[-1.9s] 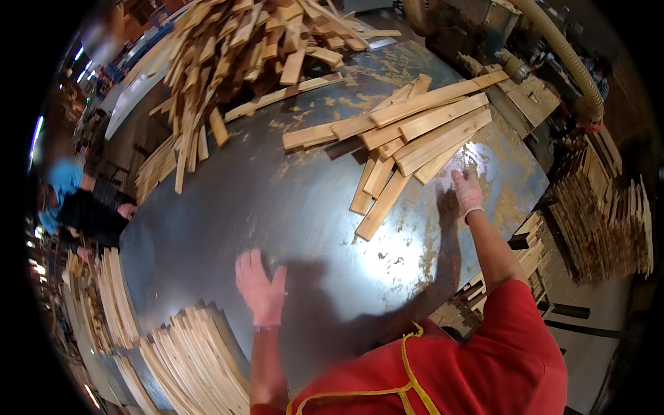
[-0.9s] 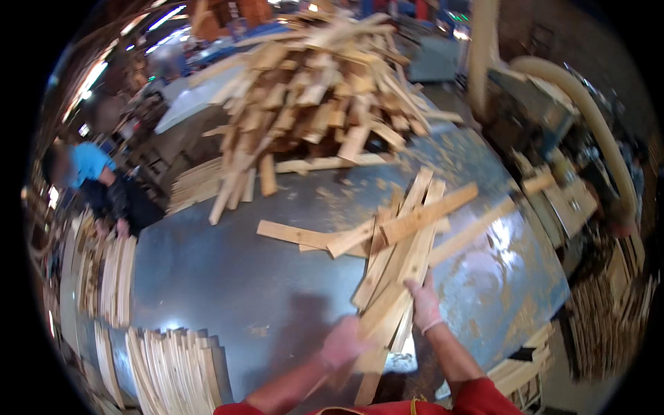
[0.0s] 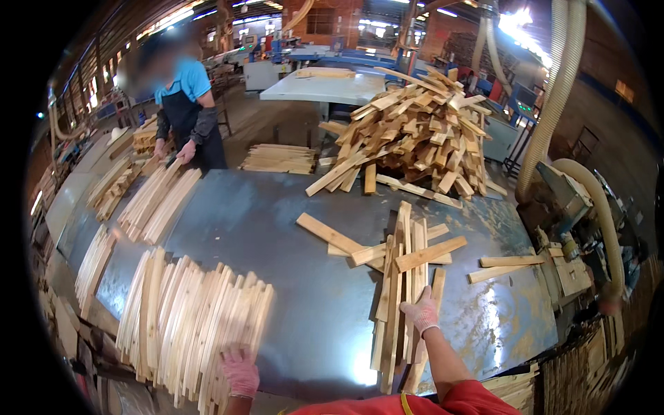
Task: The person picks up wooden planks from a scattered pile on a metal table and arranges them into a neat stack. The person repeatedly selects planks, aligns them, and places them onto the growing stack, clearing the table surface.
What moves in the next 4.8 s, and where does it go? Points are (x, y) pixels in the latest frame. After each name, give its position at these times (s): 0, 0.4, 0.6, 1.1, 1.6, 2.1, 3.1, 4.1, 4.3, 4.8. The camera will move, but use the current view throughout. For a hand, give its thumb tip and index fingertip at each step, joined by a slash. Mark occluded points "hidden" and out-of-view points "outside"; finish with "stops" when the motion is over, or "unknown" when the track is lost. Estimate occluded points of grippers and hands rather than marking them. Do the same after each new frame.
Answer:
bunch of pale wooden planks: (415, 278) (433, 291) (433, 290) (316, 336) (272, 335) (267, 328) (266, 345) hidden hidden hidden
short pale wooden plank: hidden (252, 319) (262, 319) (269, 318) (268, 313) hidden hidden hidden hidden hidden
long wooden plank: hidden hidden hidden (408, 312) (408, 312) (408, 312) (295, 346) (267, 346) (267, 346) hidden
bundle of wide wooden planks: hidden hidden hidden hidden hidden hidden (388, 315) (384, 306) (364, 323) (283, 337)
left hand: (258, 367)/(246, 349) (249, 367)/(241, 348) (260, 369)/(256, 349) (267, 373)/(259, 368) (263, 375)/(252, 361) (279, 380)/(267, 360) (255, 397)/(242, 379) (373, 329)/(351, 313) (350, 342)/(348, 327) (291, 375)/(269, 360)
right hand: (403, 306)/(429, 289) (438, 302)/(429, 293) (427, 306)/(419, 293) (305, 365)/(324, 341) (293, 369)/(290, 358) (431, 220)/(438, 218) (296, 388)/(299, 375) (384, 316)/(388, 310) (369, 337)/(370, 326) (298, 387)/(299, 373)

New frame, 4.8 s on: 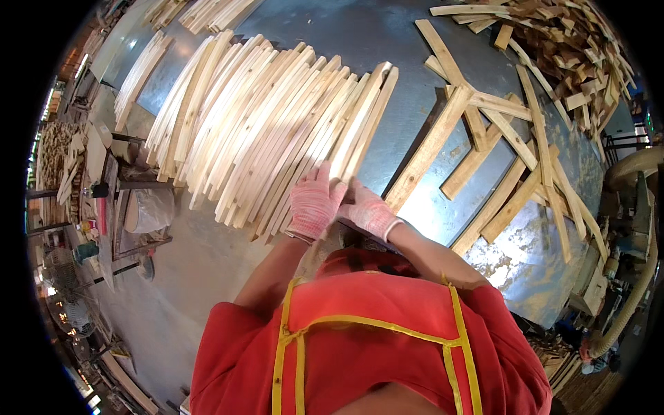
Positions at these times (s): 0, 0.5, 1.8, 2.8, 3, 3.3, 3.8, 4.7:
long wooden plank: (427, 150) (427, 150) (376, 147) hidden hidden hidden hidden hidden
pair of short wooden planks: hidden (481, 146) (384, 144) (368, 131) (368, 131) hidden hidden hidden
straight wooden plank: hidden (534, 179) (534, 179) (500, 125) (477, 145) (427, 149) (383, 151) hidden
bunch of tan wooden planks: hidden hidden (539, 163) (524, 185) (512, 196) (517, 199) (435, 208) (369, 166)
short wooden plank: hidden hidden hidden hidden hidden hidden (505, 147) (456, 122)
long flat wooden plank: (452, 75) (452, 75) (452, 75) (452, 75) (452, 75) (452, 75) (452, 75) (478, 113)
left hand: (342, 189)/(324, 163) (345, 182)/(337, 153) (361, 219)/(352, 181) (480, 167)/(475, 156) (438, 194)/(437, 175) (366, 218)/(368, 193) (355, 237)/(351, 203) (337, 223)/(341, 198)
right hand: (343, 206)/(350, 190) (460, 133)/(480, 118) (368, 174)/(374, 163) (513, 218)/(529, 204) (504, 237)/(519, 220) (505, 231)/(527, 213) (406, 226)/(424, 211) (476, 144)/(488, 123)

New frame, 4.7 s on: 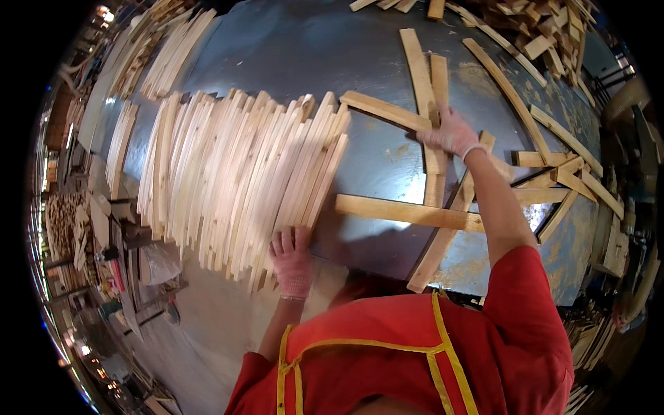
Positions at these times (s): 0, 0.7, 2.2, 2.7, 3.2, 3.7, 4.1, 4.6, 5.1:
short wooden plank: (399, 116) (349, 207) hidden hidden hidden hidden hidden hidden hidden
long flat wooden plank: (423, 99) (380, 198) hidden hidden hidden hidden hidden hidden hidden
bunch of narrow wooden planks: hidden hidden (374, 193) (331, 205) (331, 205) (346, 212) (329, 209) (341, 204) (284, 193)
left hand: (304, 249)/(299, 226) (342, 255)/(340, 231) (287, 246)/(281, 214) (279, 232)/(268, 208) (296, 195)/(288, 192) (258, 237)/(236, 213) (261, 235)/(238, 212) (261, 236)/(238, 213) (258, 230)/(234, 206)
right hand: (429, 132)/(440, 104) (365, 208)/(369, 201) (365, 195)/(383, 171) (354, 102)/(362, 88) (330, 199)/(348, 181) (337, 217)/(347, 198) (313, 215)/(335, 194) (326, 205)/(364, 179) (267, 205)/(298, 173)

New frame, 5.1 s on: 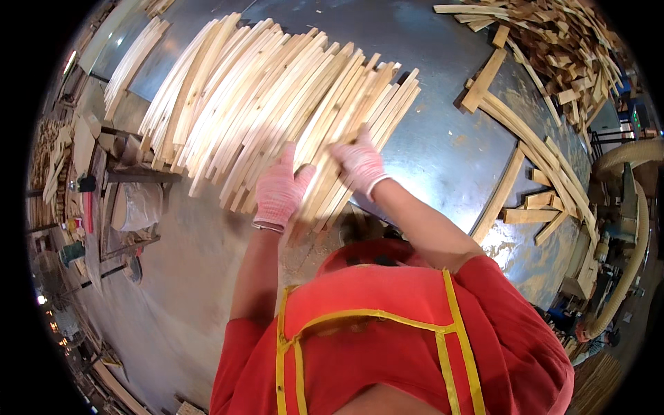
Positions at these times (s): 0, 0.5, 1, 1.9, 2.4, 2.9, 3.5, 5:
bunch of narrow wooden planks: (348, 145) (319, 117) hidden hidden hidden hidden hidden hidden
flat tan wooden plank: (483, 80) (495, 78) (457, 85) (427, 134) (369, 150) hidden hidden hidden
long curved wooden plank: hidden hidden hidden (525, 121) (525, 121) (477, 81) (402, 159) hidden
left hand: (312, 177)/(288, 145) (292, 174)/(269, 134) (415, 153)/(403, 118) (403, 202)/(390, 169) (297, 197)/(287, 165) (351, 205)/(347, 172) (304, 209)/(292, 182) (437, 212)/(434, 188)
right hand: (336, 150)/(364, 130) (450, 116)/(461, 112) (477, 118)/(483, 100) (401, 182)/(413, 170) (483, 147)/(490, 136) (496, 119)/(500, 105) (384, 180)/(391, 170) (604, 95)/(593, 90)

